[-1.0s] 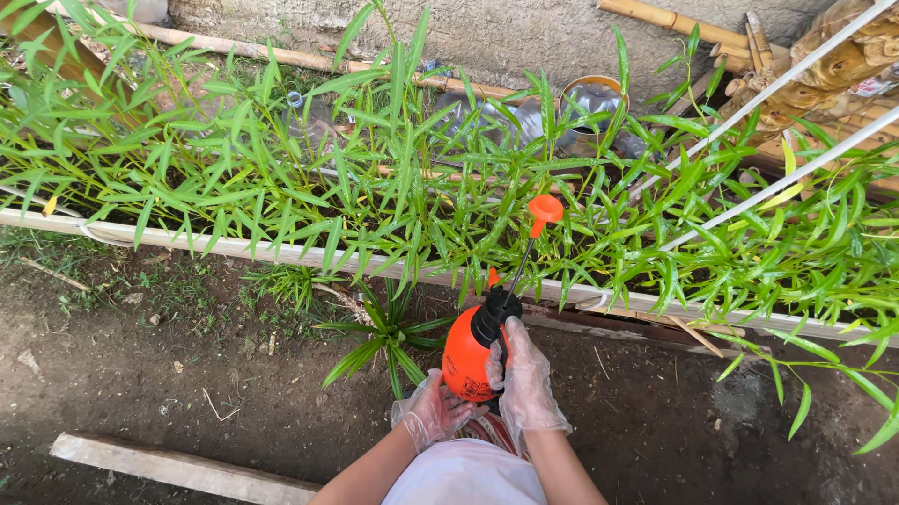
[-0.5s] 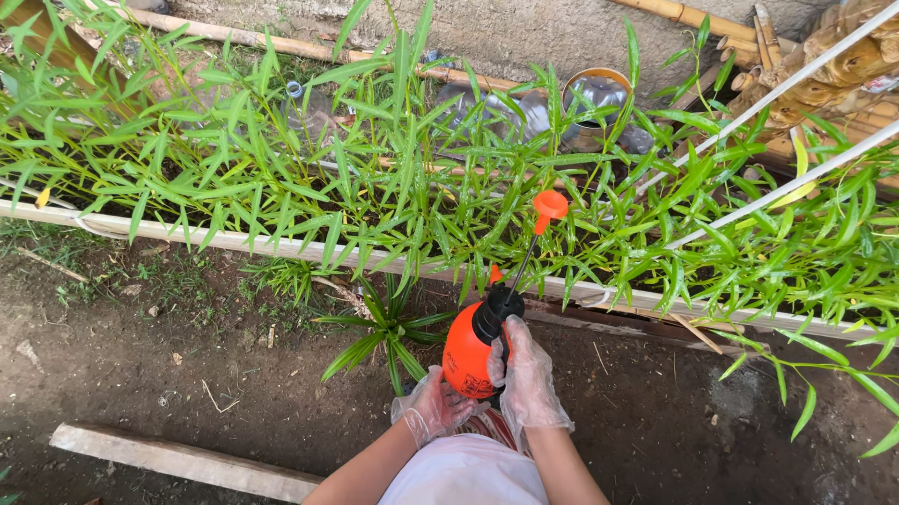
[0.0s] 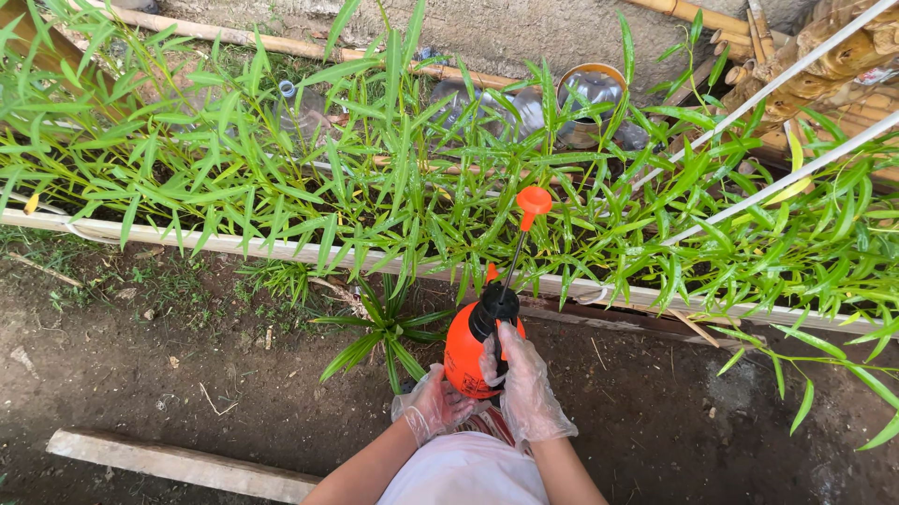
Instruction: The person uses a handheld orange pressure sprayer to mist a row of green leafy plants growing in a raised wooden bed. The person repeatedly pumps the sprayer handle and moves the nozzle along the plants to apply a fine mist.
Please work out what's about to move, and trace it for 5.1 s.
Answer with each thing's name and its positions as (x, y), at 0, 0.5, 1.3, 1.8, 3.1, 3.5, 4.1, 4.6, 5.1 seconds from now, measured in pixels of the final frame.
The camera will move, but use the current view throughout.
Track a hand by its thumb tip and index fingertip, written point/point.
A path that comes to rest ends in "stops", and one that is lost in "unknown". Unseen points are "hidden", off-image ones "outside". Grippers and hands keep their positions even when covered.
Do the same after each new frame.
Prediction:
orange pressure sprayer: (482, 344) (484, 345) (490, 362) (494, 369) (505, 377) (499, 374) (482, 369) (482, 374) (522, 393)
left hand: (439, 357)/(471, 375) (443, 358)/(471, 371) (448, 368)/(471, 386) (452, 373)/(472, 384) (445, 374)/(463, 388) (442, 372)/(460, 386) (437, 370)/(459, 381) (427, 372)/(448, 381) (432, 373)/(452, 384)
right hand: (509, 328)/(494, 345) (510, 339)/(493, 350) (514, 348)/(500, 363) (541, 365)/(523, 379) (554, 376)/(536, 392) (549, 371)/(527, 386) (512, 381)/(496, 385) (567, 409)/(546, 387) (583, 412)/(559, 410)

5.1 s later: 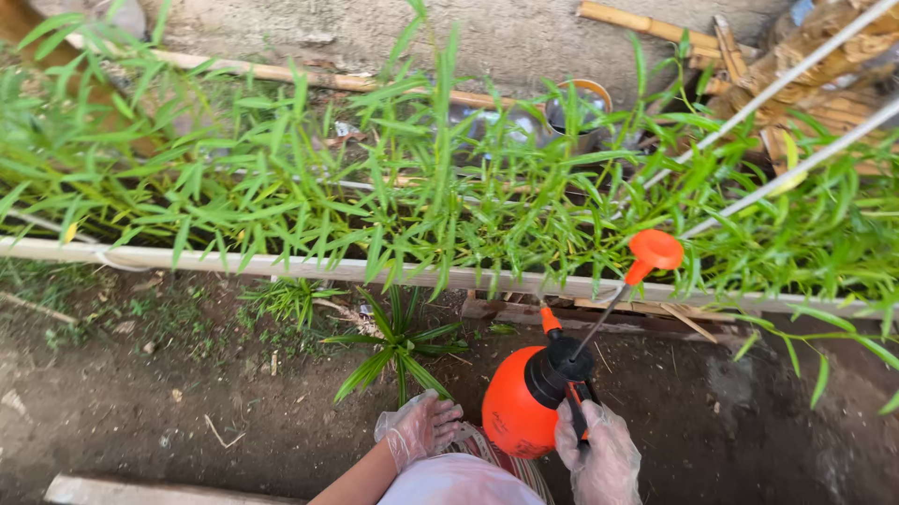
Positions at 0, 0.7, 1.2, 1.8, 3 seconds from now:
orange pressure sprayer: (535, 396) (573, 402) (591, 423) (590, 415) (486, 366)
left hand: (439, 388)/(459, 399) (496, 371)/(518, 393) (483, 383)/(502, 399) (485, 387)/(502, 400) (450, 375)/(469, 379)
right hand: (596, 408)/(572, 409) (655, 439)/(625, 428) (685, 463)/(671, 450) (678, 448)/(661, 436) (539, 353)/(525, 371)

